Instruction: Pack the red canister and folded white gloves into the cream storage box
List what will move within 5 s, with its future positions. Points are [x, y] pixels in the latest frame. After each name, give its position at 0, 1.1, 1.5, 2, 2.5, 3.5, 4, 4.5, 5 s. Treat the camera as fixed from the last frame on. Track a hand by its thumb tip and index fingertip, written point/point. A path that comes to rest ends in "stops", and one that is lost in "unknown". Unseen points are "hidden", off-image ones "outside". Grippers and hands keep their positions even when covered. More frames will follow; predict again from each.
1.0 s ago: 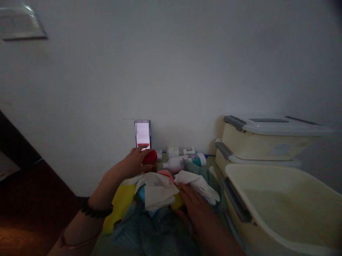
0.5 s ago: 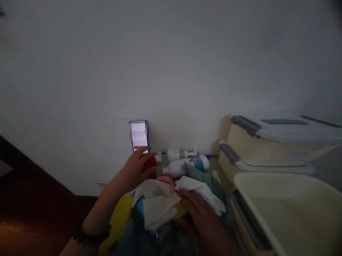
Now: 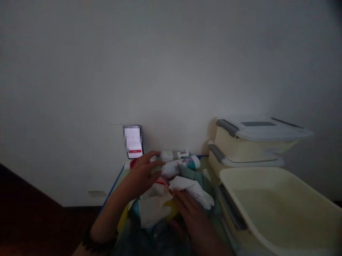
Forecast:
red patterned canister: [134, 165] [134, 165] [144, 170] [141, 165] [159, 174] [165, 175] [240, 158] [271, 157] [256, 157]
open cream storage box: [278, 215] [278, 215] [278, 215] [278, 215] [278, 215] [278, 215] [278, 215] [276, 214] [226, 209]
left hand: [159, 171]/[165, 165] [149, 174]/[147, 160] [148, 175]/[147, 160] [146, 165]/[140, 148] [149, 187]/[149, 149] [162, 202]/[156, 145] [225, 197]/[211, 172] [244, 193]/[228, 180] [185, 184]/[173, 153]
right hand: [176, 221]/[170, 196] [161, 181]/[164, 168] [163, 191]/[164, 174] [154, 184]/[164, 158] [178, 155]/[173, 150] [165, 174]/[167, 155] [242, 163]/[237, 144] [288, 159]/[270, 145] [285, 169]/[271, 130]

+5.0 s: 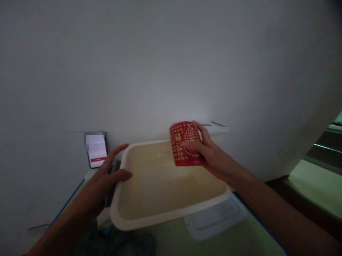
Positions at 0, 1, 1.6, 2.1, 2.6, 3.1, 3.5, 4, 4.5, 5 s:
red patterned canister: [186, 144] [141, 178] [204, 197] stops
open cream storage box: [168, 183] [159, 178] [163, 175] [201, 190] [217, 192] [222, 189] stops
white latex glove: [110, 207] [110, 207] [110, 207] [110, 207] [110, 207] [110, 207] [118, 206] [117, 192] [115, 194] [117, 185]
left hand: [134, 168]/[130, 148] [127, 169]/[126, 150] [125, 169]/[123, 151] [160, 180]/[154, 160] [193, 178]/[184, 168] [146, 190]/[148, 192] [114, 208]/[123, 192] [120, 174]/[118, 181] [125, 175]/[122, 178] [124, 168]/[123, 165]
right hand: [185, 142]/[189, 124] [132, 167]/[141, 165] [145, 172]/[152, 156] [195, 174]/[196, 179] [206, 175]/[206, 178] [172, 174]/[170, 177] [148, 185]/[147, 182] [148, 174]/[148, 170] [133, 175]/[134, 179] [130, 164]/[134, 166]

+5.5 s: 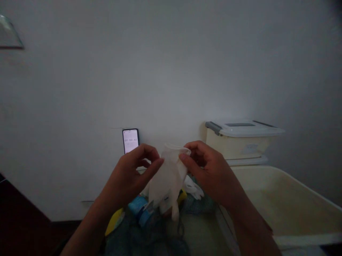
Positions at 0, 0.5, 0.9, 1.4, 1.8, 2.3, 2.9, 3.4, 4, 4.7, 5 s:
white latex glove: [167, 179] [164, 187] [159, 195] [164, 193] [165, 193] [169, 193] [176, 202] [173, 230] [171, 213] [171, 215] [171, 208]
left hand: [163, 159]/[158, 160] [173, 173]/[173, 162] [167, 172]/[171, 164] [165, 165]/[167, 162] [162, 162]/[160, 162] [161, 167]/[158, 169] [164, 175]/[171, 174] [146, 178]/[146, 193] [161, 164]/[158, 172] [156, 165]/[158, 177] [160, 166]/[155, 169]
right hand: [180, 154]/[179, 154] [176, 160]/[164, 156] [171, 166]/[172, 146] [176, 172]/[179, 170] [181, 171]/[189, 160] [187, 159]/[186, 161] [186, 166]/[201, 170] [199, 174]/[197, 183] [191, 154]/[194, 175] [196, 157]/[194, 176] [179, 163]/[182, 167]

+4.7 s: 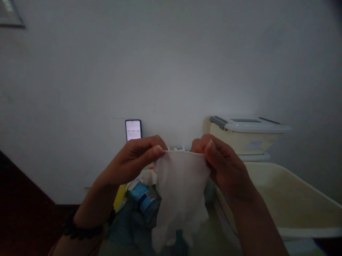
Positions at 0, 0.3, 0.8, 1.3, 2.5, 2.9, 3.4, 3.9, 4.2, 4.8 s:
white latex glove: [181, 193] [178, 189] [167, 188] [177, 185] [175, 179] [170, 175] [172, 174] [175, 193] [180, 188] [192, 176]
left hand: [162, 150]/[163, 163] [165, 152]/[160, 156] [163, 145]/[153, 147] [171, 150]/[166, 148] [168, 151]/[167, 145] [161, 141]/[159, 136] [161, 136]/[158, 130] [179, 157]/[178, 155] [181, 165]/[179, 147] [173, 202]/[186, 185]
right hand: [204, 144]/[200, 163] [184, 151]/[187, 155] [181, 147]/[183, 155] [190, 138]/[182, 144] [185, 144]/[190, 144] [192, 143]/[195, 150] [202, 145]/[201, 150] [177, 160]/[178, 156] [185, 149]/[189, 151] [211, 126]/[215, 130]

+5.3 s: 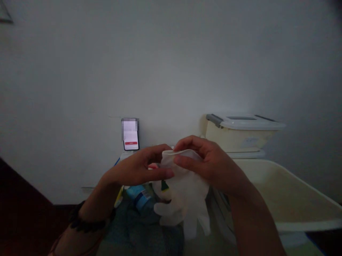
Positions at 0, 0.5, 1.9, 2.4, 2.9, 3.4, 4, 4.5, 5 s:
white latex glove: [187, 191] [173, 177] [168, 193] [165, 196] [170, 188] [171, 176] [162, 176] [171, 173] [167, 172]
left hand: [174, 176]/[177, 167] [163, 147]/[157, 154] [148, 171]/[134, 168] [147, 168]/[135, 165] [160, 160]/[156, 160] [157, 149]/[152, 147] [161, 148]/[142, 152] [161, 150]/[157, 133] [151, 142]/[148, 141]
right hand: [176, 158]/[177, 153] [180, 151]/[186, 144] [189, 174]/[196, 181] [176, 174]/[180, 175] [184, 157]/[192, 167] [188, 143]/[189, 147] [177, 149]/[182, 147] [186, 143]/[186, 132] [187, 144]/[185, 140]

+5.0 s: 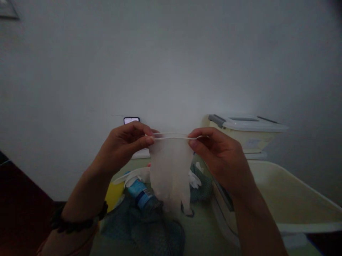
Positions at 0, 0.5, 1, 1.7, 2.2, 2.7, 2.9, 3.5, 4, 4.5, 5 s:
left hand: [156, 141]/[152, 140] [157, 144]/[154, 140] [157, 139]/[152, 135] [159, 136]/[154, 132] [160, 135]/[158, 132] [160, 136]/[157, 134] [159, 138]/[157, 134] [165, 146]/[163, 138] [164, 144]/[161, 138] [161, 144]/[158, 138] [160, 143]/[155, 140]
right hand: [191, 144]/[189, 140] [190, 147]/[190, 146] [186, 150]/[193, 146] [197, 138]/[194, 132] [193, 142]/[187, 137] [192, 141]/[191, 142] [191, 143]/[193, 142] [188, 147]/[185, 138] [186, 149]/[187, 141] [190, 146]/[189, 145] [189, 149]/[191, 151]

